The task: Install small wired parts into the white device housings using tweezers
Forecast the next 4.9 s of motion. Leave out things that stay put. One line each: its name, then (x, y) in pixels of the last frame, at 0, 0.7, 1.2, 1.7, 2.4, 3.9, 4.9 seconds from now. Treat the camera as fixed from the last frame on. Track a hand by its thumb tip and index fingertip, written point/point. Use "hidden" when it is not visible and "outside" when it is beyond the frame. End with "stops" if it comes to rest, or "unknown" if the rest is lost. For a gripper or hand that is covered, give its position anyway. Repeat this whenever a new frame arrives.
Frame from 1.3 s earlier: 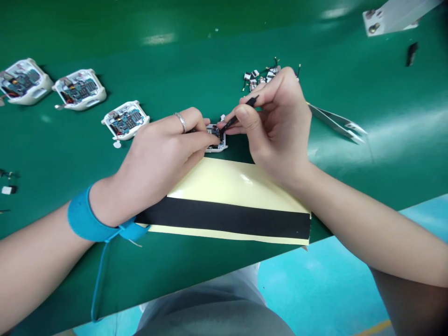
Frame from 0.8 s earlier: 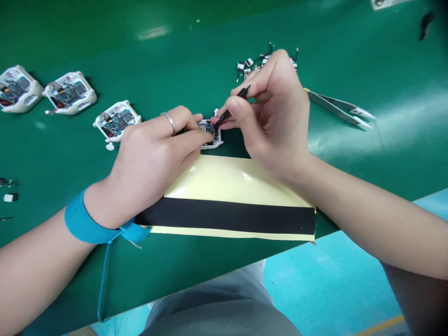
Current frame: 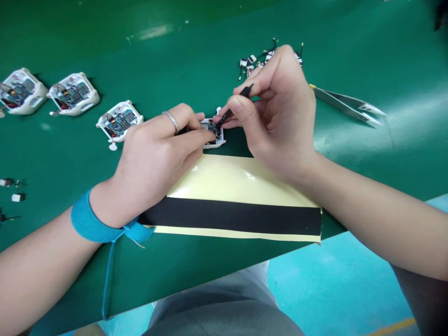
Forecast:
white device housing with circuit board: (211, 133) (212, 133) (212, 133) (212, 133) (210, 134) (209, 134) (206, 122)
black plastic pry tool: (235, 105) (233, 108) (233, 108) (234, 107) (239, 103) (219, 129) hidden
left hand: (203, 138)/(214, 142) (202, 138)/(213, 139) (204, 138)/(213, 139) (202, 138)/(217, 139) (203, 140)/(215, 140) (196, 141)/(208, 143) (205, 134)/(217, 56)
right hand: (232, 97)/(263, 109) (231, 103)/(261, 110) (232, 101)/(259, 110) (231, 100)/(260, 111) (239, 100)/(255, 112) (216, 129)/(232, 138) (209, 120)/(215, 123)

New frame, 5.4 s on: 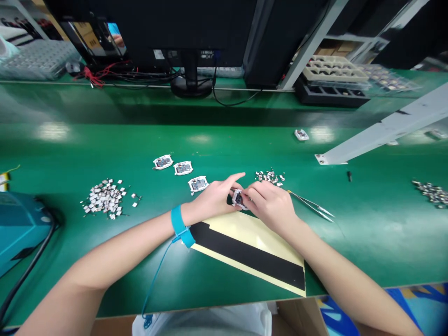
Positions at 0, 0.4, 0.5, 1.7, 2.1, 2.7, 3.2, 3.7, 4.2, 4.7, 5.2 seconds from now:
white device housing with circuit board: (238, 199) (239, 201) (239, 201) (236, 204) (230, 207) (195, 197) (166, 190) stops
white device housing with circuit board: (301, 134) (301, 134) (301, 134) (301, 134) (301, 134) (283, 133) (263, 198) (252, 198) (235, 198) (232, 194) (237, 197)
small wired part: hidden hidden hidden hidden hidden hidden hidden (243, 162) (244, 178) (245, 196) (235, 197)
left hand: (240, 207)/(248, 176) (237, 209)/(243, 179) (235, 209)/(242, 179) (236, 215)/(240, 183) (232, 219)/(228, 190) (182, 200)/(186, 184) (251, 169)/(262, 172) (240, 165)/(248, 158) (222, 209)/(230, 206) (220, 205)/(229, 204) (233, 202)/(234, 203)
right hand: (245, 193)/(248, 199) (243, 198)/(240, 199) (244, 196)/(243, 198) (238, 195)/(245, 201) (236, 201)/(232, 200) (282, 135)/(287, 133) (266, 208)/(260, 200) (251, 207)/(257, 203) (234, 209)/(241, 206) (247, 197)/(246, 196) (239, 200)/(235, 198)

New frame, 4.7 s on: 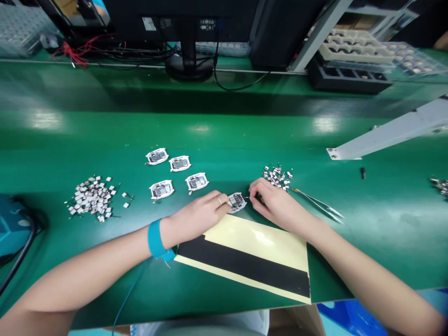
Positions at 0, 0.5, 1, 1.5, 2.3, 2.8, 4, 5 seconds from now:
white device housing with circuit board: (236, 202) (239, 204) (245, 205) (245, 207) (242, 209) (245, 208) (246, 206) (238, 207)
small wired part: (249, 196) (238, 198) hidden hidden hidden hidden hidden hidden
left hand: (221, 207)/(231, 206) (235, 204)/(236, 204) (233, 207)/(235, 205) stops
right hand: (251, 198)/(250, 197) (242, 202)/(238, 199) (238, 213)/(234, 196) (239, 212)/(236, 198) (241, 211)/(236, 201) (241, 212)/(237, 200) (251, 201)/(243, 198) (244, 209)/(245, 209)

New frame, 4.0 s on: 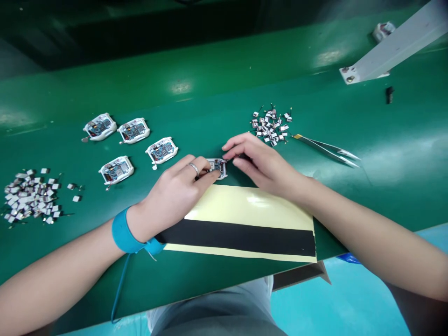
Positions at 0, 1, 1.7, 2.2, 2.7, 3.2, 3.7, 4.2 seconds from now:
white device housing with circuit board: (216, 169) (216, 170) (215, 170) (205, 154) (204, 155) (202, 165) (191, 157) (195, 175)
left hand: (210, 177)/(218, 173) (208, 178)/(216, 173) (209, 179)/(216, 174) (200, 173)/(215, 141) (203, 167)/(200, 110) (206, 181)/(197, 108) (199, 180)/(166, 76) (207, 203)/(183, 104)
right hand: (233, 162)/(222, 160) (223, 175)/(222, 175) (221, 173)/(223, 176) (236, 143)/(233, 148) (214, 148)/(214, 154) (202, 153)/(213, 160) (194, 135)/(185, 143) (199, 148)/(211, 158)

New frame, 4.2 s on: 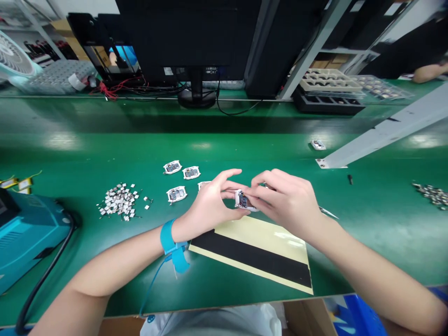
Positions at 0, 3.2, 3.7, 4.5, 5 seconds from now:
white device housing with circuit board: (245, 201) (194, 203) (192, 203) (186, 207) (189, 209)
metal tweezers: (323, 211) hidden hidden (251, 246) hidden
left hand: (249, 214)/(244, 173) (225, 241)/(205, 227) (225, 243)/(209, 219) (223, 248)/(205, 225) (220, 243)/(205, 224)

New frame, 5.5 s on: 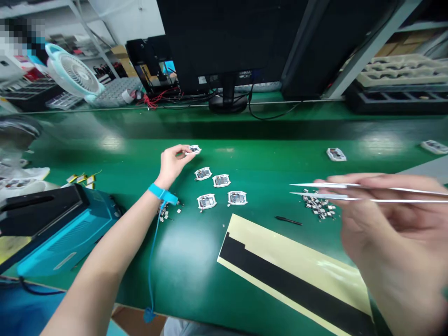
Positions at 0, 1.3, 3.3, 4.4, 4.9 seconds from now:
white device housing with circuit board: (193, 149) (166, 156) stops
white device housing with circuit board: (203, 174) (258, 222) (262, 241) (202, 152) (198, 148)
left hand: (197, 157)/(194, 154) (257, 252)/(254, 179) (277, 274)/(257, 244) (207, 152)/(205, 146) (224, 187)/(229, 168)

